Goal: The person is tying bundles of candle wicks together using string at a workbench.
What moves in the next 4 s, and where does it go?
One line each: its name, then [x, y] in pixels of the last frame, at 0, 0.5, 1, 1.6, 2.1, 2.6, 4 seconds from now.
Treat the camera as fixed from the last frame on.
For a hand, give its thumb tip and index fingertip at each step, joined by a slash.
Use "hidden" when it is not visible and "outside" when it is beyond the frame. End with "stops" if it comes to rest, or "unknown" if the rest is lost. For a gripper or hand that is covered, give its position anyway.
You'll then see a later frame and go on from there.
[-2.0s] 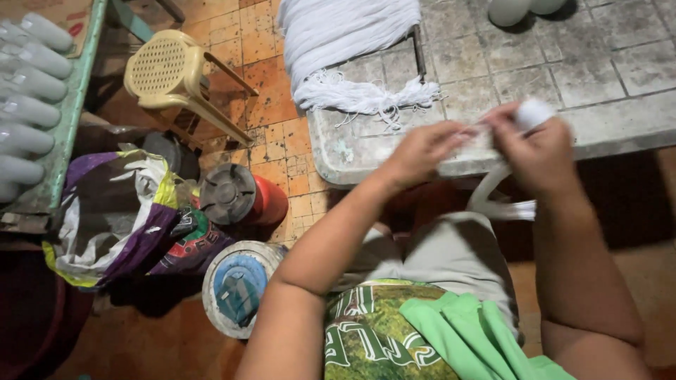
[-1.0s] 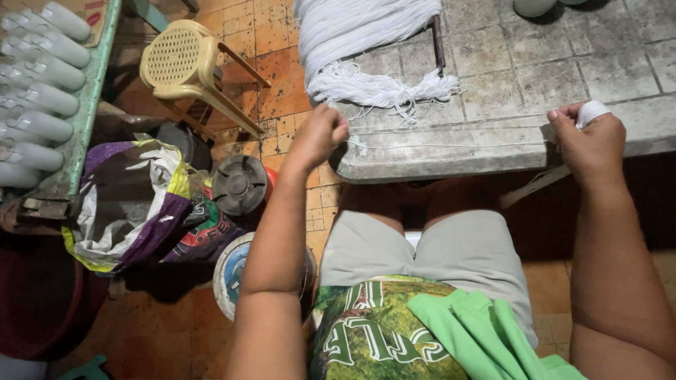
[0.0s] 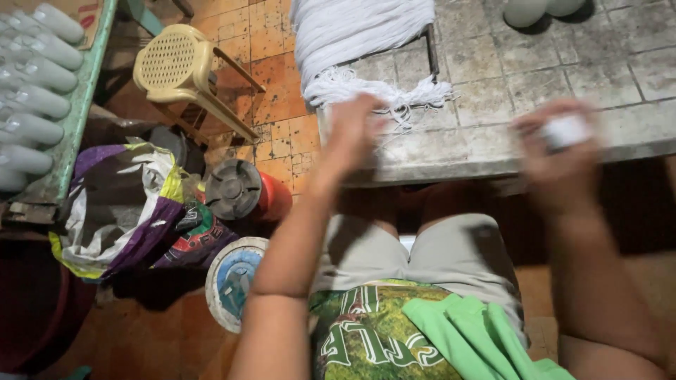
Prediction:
bundle of looped white wicks: [560, 137] [478, 165] [472, 166] [488, 164] [493, 151] [591, 157] [514, 149]
single white wick string: [446, 146] [459, 143] [457, 133] [464, 136] [475, 141] hidden hidden
single white wick string: hidden hidden hidden hidden hidden [595, 117] [465, 138]
left hand: [387, 120]/[387, 106] [453, 144]/[453, 136] [450, 135]/[448, 127] [456, 139]/[454, 132] [467, 142]/[466, 131] [417, 97]/[418, 87] [403, 131]/[406, 138]
right hand: [526, 127]/[539, 115] [468, 138]/[465, 135] [458, 142]/[459, 139] [473, 139]/[472, 133] [499, 148]/[498, 158] outside [517, 122]/[522, 126]

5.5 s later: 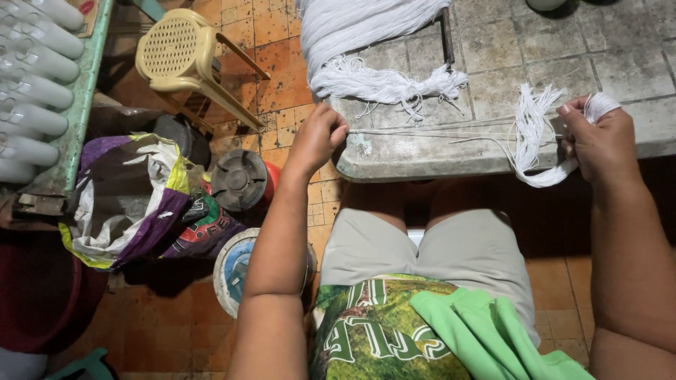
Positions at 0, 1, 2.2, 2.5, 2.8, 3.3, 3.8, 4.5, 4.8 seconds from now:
bundle of looped white wicks: [544, 158] [555, 168] [547, 167] [578, 163] [535, 149] [531, 153] [513, 172] [503, 177] [486, 187]
single white wick string: [449, 131] [465, 130] [457, 144] [480, 153] [476, 149] [483, 183] [473, 158] [489, 159] [473, 169]
left hand: [346, 127]/[342, 132] [376, 124]/[379, 132] [367, 130]/[360, 133] [372, 133]/[357, 124] [489, 150]/[494, 115] [483, 184]/[487, 174] [466, 160]/[465, 154] [470, 162]/[470, 152] [472, 159]/[479, 153]
right hand: [561, 106]/[566, 112] [578, 98]/[587, 104] [610, 109]/[617, 123] outside/[670, 105] [495, 154]/[506, 148] [475, 159]/[466, 172] [473, 159]/[477, 158] [523, 154]/[514, 165] [468, 209]/[464, 203]

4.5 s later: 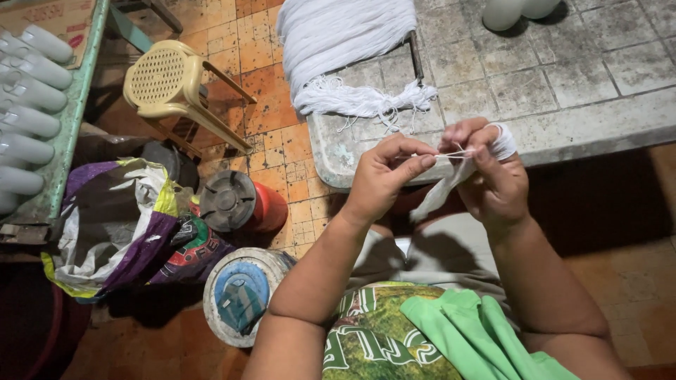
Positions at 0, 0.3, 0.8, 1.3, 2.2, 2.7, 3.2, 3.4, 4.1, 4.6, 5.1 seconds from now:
bundle of looped white wicks: [463, 169] [447, 178] [535, 146] [463, 126] [547, 147] [545, 181] [542, 183] [540, 180] [535, 167] [533, 169] [475, 170]
single white wick string: [449, 154] [436, 164] hidden hidden hidden hidden hidden hidden hidden hidden hidden
single white wick string: hidden hidden hidden [433, 124] [460, 137] [475, 144] [463, 150] [465, 152] [432, 151] [435, 148] [452, 127]
left hand: [433, 158]/[433, 149] [436, 156]/[441, 150] [431, 138]/[426, 141] [432, 118]/[430, 126] [508, 142]/[526, 123] [387, 131]/[383, 147] [369, 157]/[366, 156] [381, 162]/[374, 161] [348, 155]/[340, 159] [354, 171]/[349, 171] [411, 135]/[417, 144]
right hand: [477, 148]/[471, 158] [433, 198]/[431, 194] [598, 92]/[622, 64] [431, 127]/[431, 120] [513, 138]/[511, 138] [574, 127]/[575, 132] [567, 128]/[565, 134] [569, 128]/[567, 133] [526, 131]/[527, 137] [519, 134]/[521, 139] [499, 110]/[509, 114]

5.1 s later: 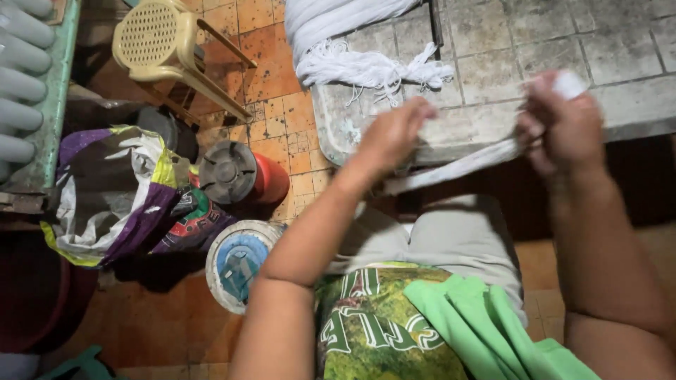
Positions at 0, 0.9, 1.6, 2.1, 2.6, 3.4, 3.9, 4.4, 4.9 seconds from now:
bundle of looped white wicks: [496, 154] [546, 143] [610, 141] [486, 153] [453, 162] [481, 150] [498, 163] [489, 137] [470, 148]
single white wick string: [475, 103] [476, 109] [507, 133] [446, 156] [437, 128] [440, 134] [462, 134] hidden hidden
left hand: [428, 112]/[433, 121] [373, 119]/[365, 126] [377, 127]/[366, 112] [457, 145]/[458, 130] [436, 134]/[436, 126] [436, 138]/[434, 129] [441, 129]/[446, 121] [430, 86]/[417, 88] [414, 78]/[415, 73]
right hand: [531, 85]/[543, 91] [588, 86]/[593, 95] outside [454, 136]/[466, 133] [438, 140]/[434, 137] [447, 131]/[451, 133] [501, 178]/[501, 131] [469, 68]/[459, 53] [418, 85]/[415, 66]

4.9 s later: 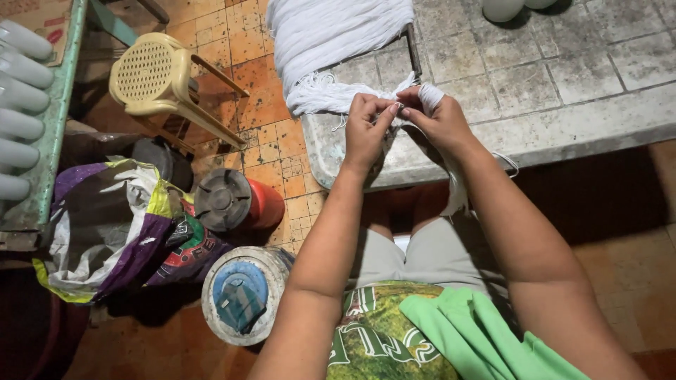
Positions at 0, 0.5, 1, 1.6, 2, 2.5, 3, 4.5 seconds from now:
bundle of looped white wicks: [452, 169] [461, 136] [652, 149] [505, 170] [520, 158] [518, 161] [552, 176] [443, 179]
single white wick string: [399, 108] [461, 113] [522, 118] [444, 137] [428, 141] [431, 141] [443, 151] [419, 156]
left hand: [396, 107]/[396, 102] [397, 106]/[392, 89] [400, 108]/[400, 86] [359, 151]/[358, 159] [323, 149]/[322, 147] [338, 153]/[334, 160] [343, 157]/[333, 153] [414, 156]/[411, 148]
right hand: [399, 113]/[395, 96] [456, 91]/[466, 90] [660, 83]/[644, 106] [537, 108]/[550, 113] [542, 112]/[547, 117] [542, 113]/[547, 117] [608, 109]/[607, 119] [425, 160]/[426, 159]

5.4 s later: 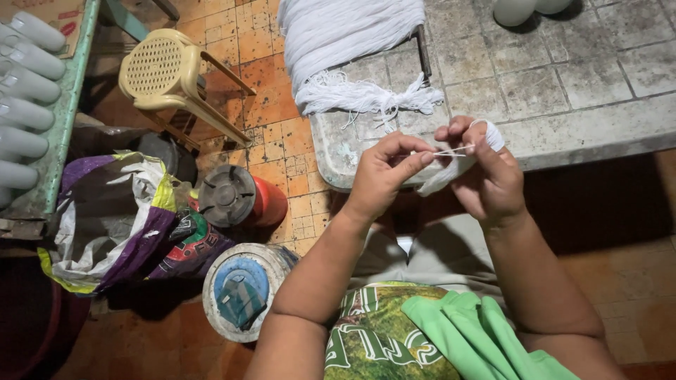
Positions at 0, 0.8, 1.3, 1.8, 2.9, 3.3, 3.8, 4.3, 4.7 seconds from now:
bundle of looped white wicks: [459, 164] [541, 139] [468, 161] hidden [502, 140] stops
left hand: [432, 155]/[432, 146] [431, 104]/[436, 106] [418, 84]/[420, 77] [411, 73]/[415, 70] [424, 126]/[430, 124] [423, 128]/[428, 120] [441, 139]/[437, 134] [434, 140]/[429, 134] [435, 142]/[429, 135]
right hand: [476, 139]/[469, 155] [636, 52]/[622, 63] [443, 83]/[446, 82] unknown

